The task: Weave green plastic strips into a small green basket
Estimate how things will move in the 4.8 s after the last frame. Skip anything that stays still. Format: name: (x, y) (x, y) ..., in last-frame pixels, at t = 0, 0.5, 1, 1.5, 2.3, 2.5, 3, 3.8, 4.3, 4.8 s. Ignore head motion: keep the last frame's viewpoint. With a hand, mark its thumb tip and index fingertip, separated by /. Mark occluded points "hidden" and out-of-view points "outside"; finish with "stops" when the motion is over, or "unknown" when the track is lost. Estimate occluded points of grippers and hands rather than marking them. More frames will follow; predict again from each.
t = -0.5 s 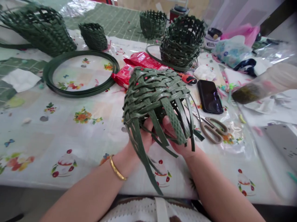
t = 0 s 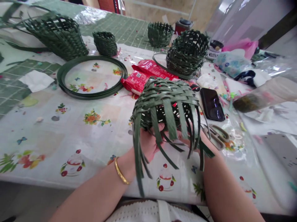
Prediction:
unfinished green woven basket: (166, 105) (159, 106) (154, 104) (160, 103) (180, 99) (168, 107) (170, 108) (179, 110) (204, 107) (215, 109)
left hand: (165, 125)/(159, 134) (163, 122)/(155, 132) (157, 120)/(155, 132) (153, 111)/(168, 129) (175, 131)/(176, 111) (173, 126)/(175, 123) (173, 124)/(172, 126) (178, 135)/(180, 120) (145, 116)/(167, 124) (224, 153)/(218, 142)
right hand: (172, 132)/(168, 137) (169, 126)/(167, 127) (167, 129)/(165, 129) (168, 126)/(168, 134) (181, 120)/(189, 136) (177, 124)/(183, 139) (184, 130)/(187, 145) (193, 121)/(192, 121) (232, 112)/(231, 112) (226, 117)/(229, 117)

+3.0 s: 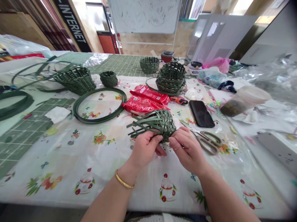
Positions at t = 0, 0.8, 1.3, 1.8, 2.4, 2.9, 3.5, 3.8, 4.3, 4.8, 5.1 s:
unfinished green woven basket: (159, 124) (165, 125) (183, 121) (188, 121) (182, 112) (181, 110) (177, 117) (171, 119) (165, 115) (166, 116) (164, 114)
left hand: (163, 136)/(164, 137) (166, 144)/(167, 132) (138, 133)/(155, 137) (177, 149)/(183, 144) (170, 132)/(171, 129) (162, 126)/(181, 126) (154, 132)/(172, 127) (182, 134)/(183, 136) (172, 130)/(168, 129) (168, 128)/(168, 127) (167, 127)/(166, 128)
right hand: (171, 139)/(175, 152) (177, 132)/(176, 132) (202, 122)/(201, 122) (198, 126)/(198, 126) (189, 125)/(190, 125) (193, 128)/(194, 127) (190, 127)/(189, 132) (184, 129)/(181, 132) (176, 135)/(175, 133) (173, 133)/(172, 129) (175, 132)/(170, 129)

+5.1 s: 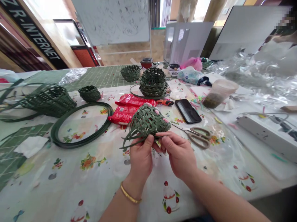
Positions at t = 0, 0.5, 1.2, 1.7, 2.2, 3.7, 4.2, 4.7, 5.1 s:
unfinished green woven basket: (149, 121) (144, 126) (148, 124) (152, 121) (144, 126) (151, 125) (147, 125) stops
left hand: (155, 134)/(155, 135) (148, 135)/(162, 136) (139, 128)/(157, 135) (156, 136)/(155, 140) (148, 135)/(152, 144) (152, 138)/(152, 141) (153, 137)/(153, 142) (155, 137)/(155, 138) (156, 139)/(156, 140)
right hand: (163, 138)/(158, 136) (168, 130)/(161, 139) (164, 130)/(160, 139) (167, 133)/(169, 142) (163, 135)/(157, 139) (162, 138)/(161, 145) (158, 141)/(158, 144) (162, 134)/(163, 139) (162, 135)/(165, 140)

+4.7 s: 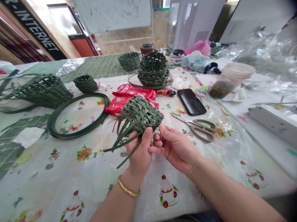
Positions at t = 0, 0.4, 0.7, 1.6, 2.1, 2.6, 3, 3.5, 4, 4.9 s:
left hand: (151, 128)/(151, 130) (152, 130)/(153, 132) (151, 130)/(153, 133) (144, 126)/(144, 131) (147, 128)/(147, 131) (146, 127)/(146, 129) (147, 129)/(148, 129) (145, 126)/(149, 136) (145, 127)/(149, 129) (148, 125)/(152, 130)
right hand: (159, 125)/(160, 131) (159, 126)/(163, 131) (157, 127)/(162, 132) (154, 130)/(155, 131) (155, 136)/(162, 144) (153, 130)/(155, 142) (154, 133)/(157, 143) (158, 125)/(157, 132) (153, 130)/(155, 134) (153, 135)/(159, 111)

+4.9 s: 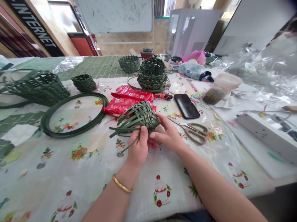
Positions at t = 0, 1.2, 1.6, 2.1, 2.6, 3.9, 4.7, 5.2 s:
unfinished green woven basket: (142, 117) (144, 119) (145, 119) (149, 120) (148, 119) (149, 119) (142, 121) (153, 140)
left hand: (146, 126)/(149, 131) (151, 130)/(153, 123) (153, 132)/(158, 127) (152, 134)/(157, 129) (151, 134)/(157, 127) (148, 133)/(156, 136) (146, 139)/(150, 136) (136, 150)/(141, 155)
right hand: (150, 135)/(156, 113) (154, 134)/(157, 109) (154, 136)/(157, 110) (151, 141)/(160, 110) (152, 137)/(159, 108) (152, 138)/(160, 109) (162, 128)/(160, 117) (178, 125)/(171, 125)

